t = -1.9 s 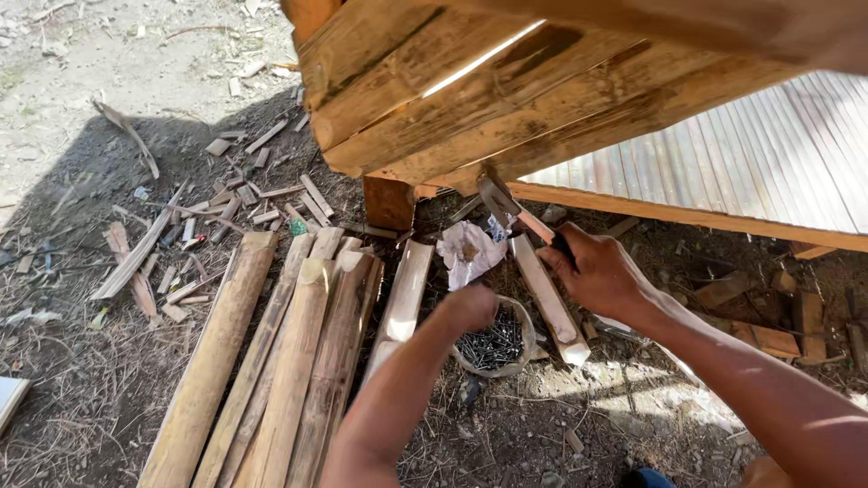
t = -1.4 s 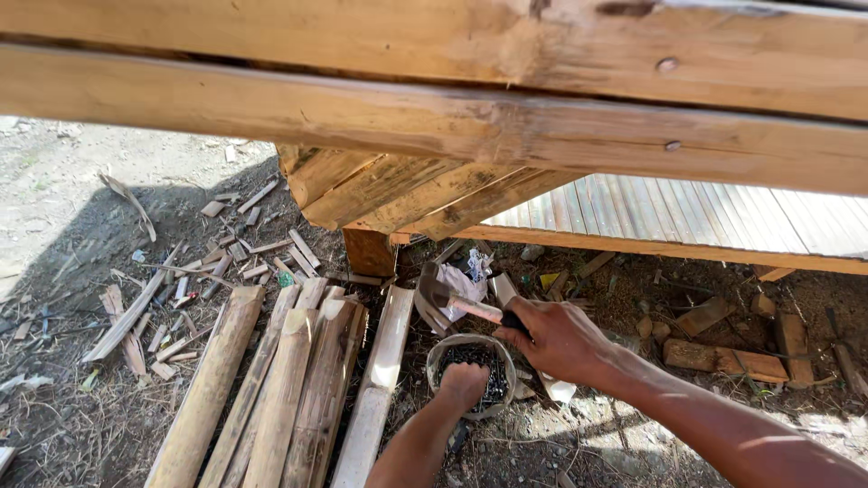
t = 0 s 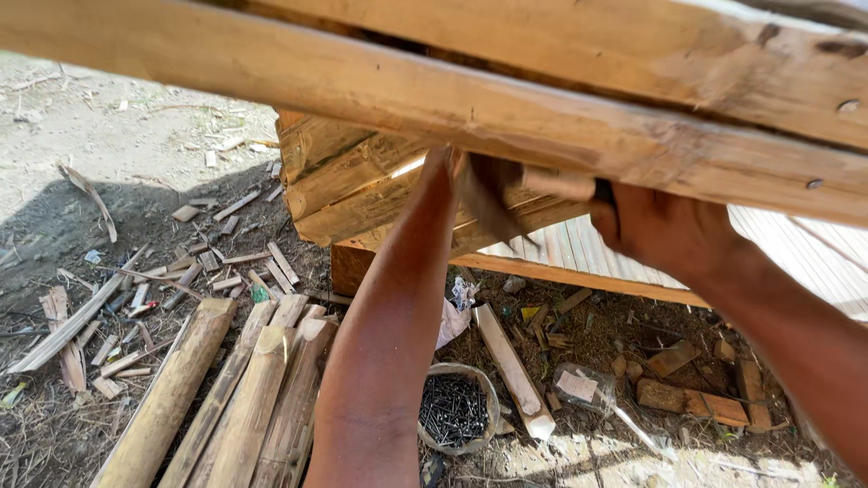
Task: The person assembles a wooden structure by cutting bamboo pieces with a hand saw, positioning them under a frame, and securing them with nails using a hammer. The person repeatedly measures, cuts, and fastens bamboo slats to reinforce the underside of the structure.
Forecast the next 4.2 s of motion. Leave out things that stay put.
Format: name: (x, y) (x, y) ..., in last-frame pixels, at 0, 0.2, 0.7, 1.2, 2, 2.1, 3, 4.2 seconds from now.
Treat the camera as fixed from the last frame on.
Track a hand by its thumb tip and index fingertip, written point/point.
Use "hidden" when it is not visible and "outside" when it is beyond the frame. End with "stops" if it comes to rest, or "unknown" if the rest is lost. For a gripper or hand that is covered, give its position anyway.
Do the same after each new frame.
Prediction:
claw hammer with red and black handle: (556, 186) (544, 209) (557, 288) (574, 394) (471, 334) (459, 327) hidden (544, 419)
short bamboo slat with pointed end: (513, 370) (513, 370) (513, 370) (513, 370) (513, 370) (513, 370) (513, 370) (538, 347)
long pale split bamboo piece: (358, 416) (358, 416) (358, 416) (358, 416) (358, 416) (358, 416) (358, 416) (361, 477)
left hand: (491, 101)/(483, 88) (496, 100)/(485, 84) (403, 152)/(379, 117) (406, 155)/(388, 127) (405, 192)/(378, 132) (400, 191)/(375, 132) (410, 207)/(385, 146) (433, 359)/(438, 352)
right hand: (588, 192)/(604, 160) (588, 202)/(601, 178) (592, 256)/(603, 225) (565, 259)/(595, 259) (561, 206)/(579, 219) (536, 262)/(554, 253) (590, 203)/(597, 217) (589, 399)/(588, 387)

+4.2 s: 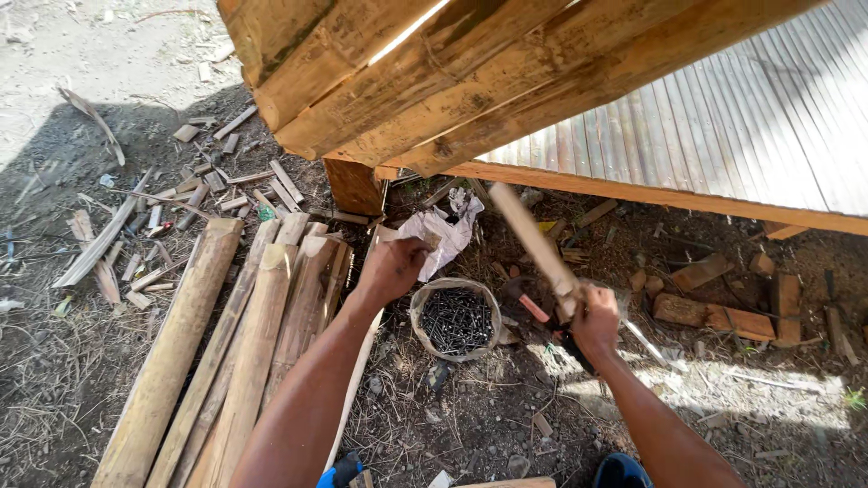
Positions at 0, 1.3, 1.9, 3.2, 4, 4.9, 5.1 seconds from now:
short bamboo slat with pointed end: (536, 248) (246, 222) (206, 103) outside outside outside outside
machete with blue handle: hidden outside (408, 312) (438, 248) (290, 92) (297, 144) (368, 295)
long pale split bamboo piece: (358, 355) (339, 416) stops
left hand: (422, 253)/(427, 248) (280, 244)/(269, 220) (192, 127)/(177, 123) outside (312, 15)/outside (296, 1)/outside outside
right hand: (583, 293)/(583, 283) outside/(314, 473) (425, 362)/(438, 351) (441, 300)/(443, 290) (291, 216)/(299, 207) (302, 265)/(309, 250) (343, 294)/(349, 278)

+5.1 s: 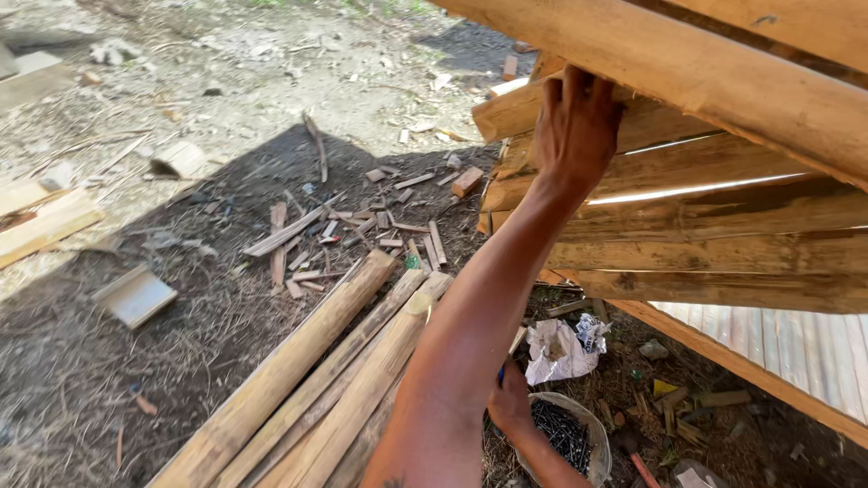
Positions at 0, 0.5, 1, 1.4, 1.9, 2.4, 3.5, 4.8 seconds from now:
short bamboo slat with pointed end: (549, 102) (462, 226) outside outside outside outside outside outside
machete with blue handle: (502, 373) (461, 357) outside outside outside outside outside outside
left hand: (614, 114)/(603, 67) (516, 212)/(506, 215) outside outside outside outside outside outside
right hand: (483, 361)/(487, 348) (448, 402)/(454, 410) outside outside outside outside outside outside

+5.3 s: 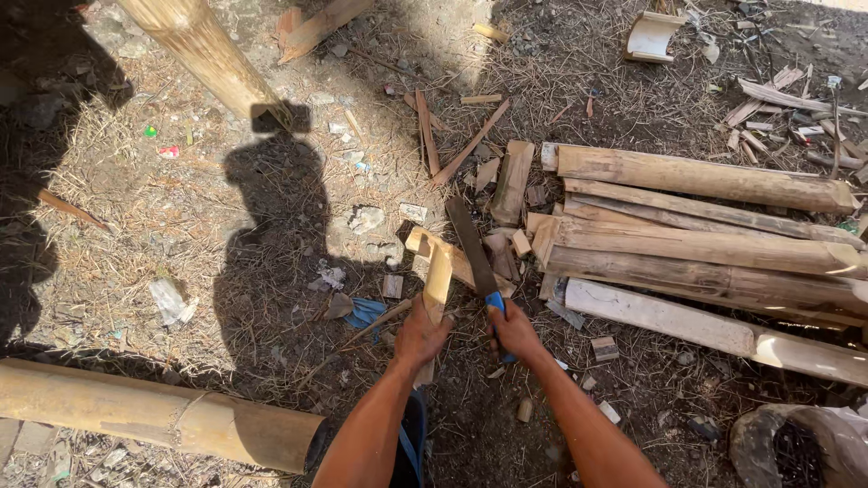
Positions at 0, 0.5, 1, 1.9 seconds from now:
short bamboo slat with pointed end: (433, 305) (453, 300) (452, 302) (530, 281)
machete with blue handle: (477, 268) (504, 206) (471, 202) (601, 229)
left hand: (449, 326)/(424, 298) (457, 287)/(435, 277) (457, 287)/(436, 278) (526, 282)/(517, 261)
right hand: (488, 312)/(489, 317) (491, 288)/(496, 283) (492, 301)/(492, 296) (617, 296)/(632, 277)

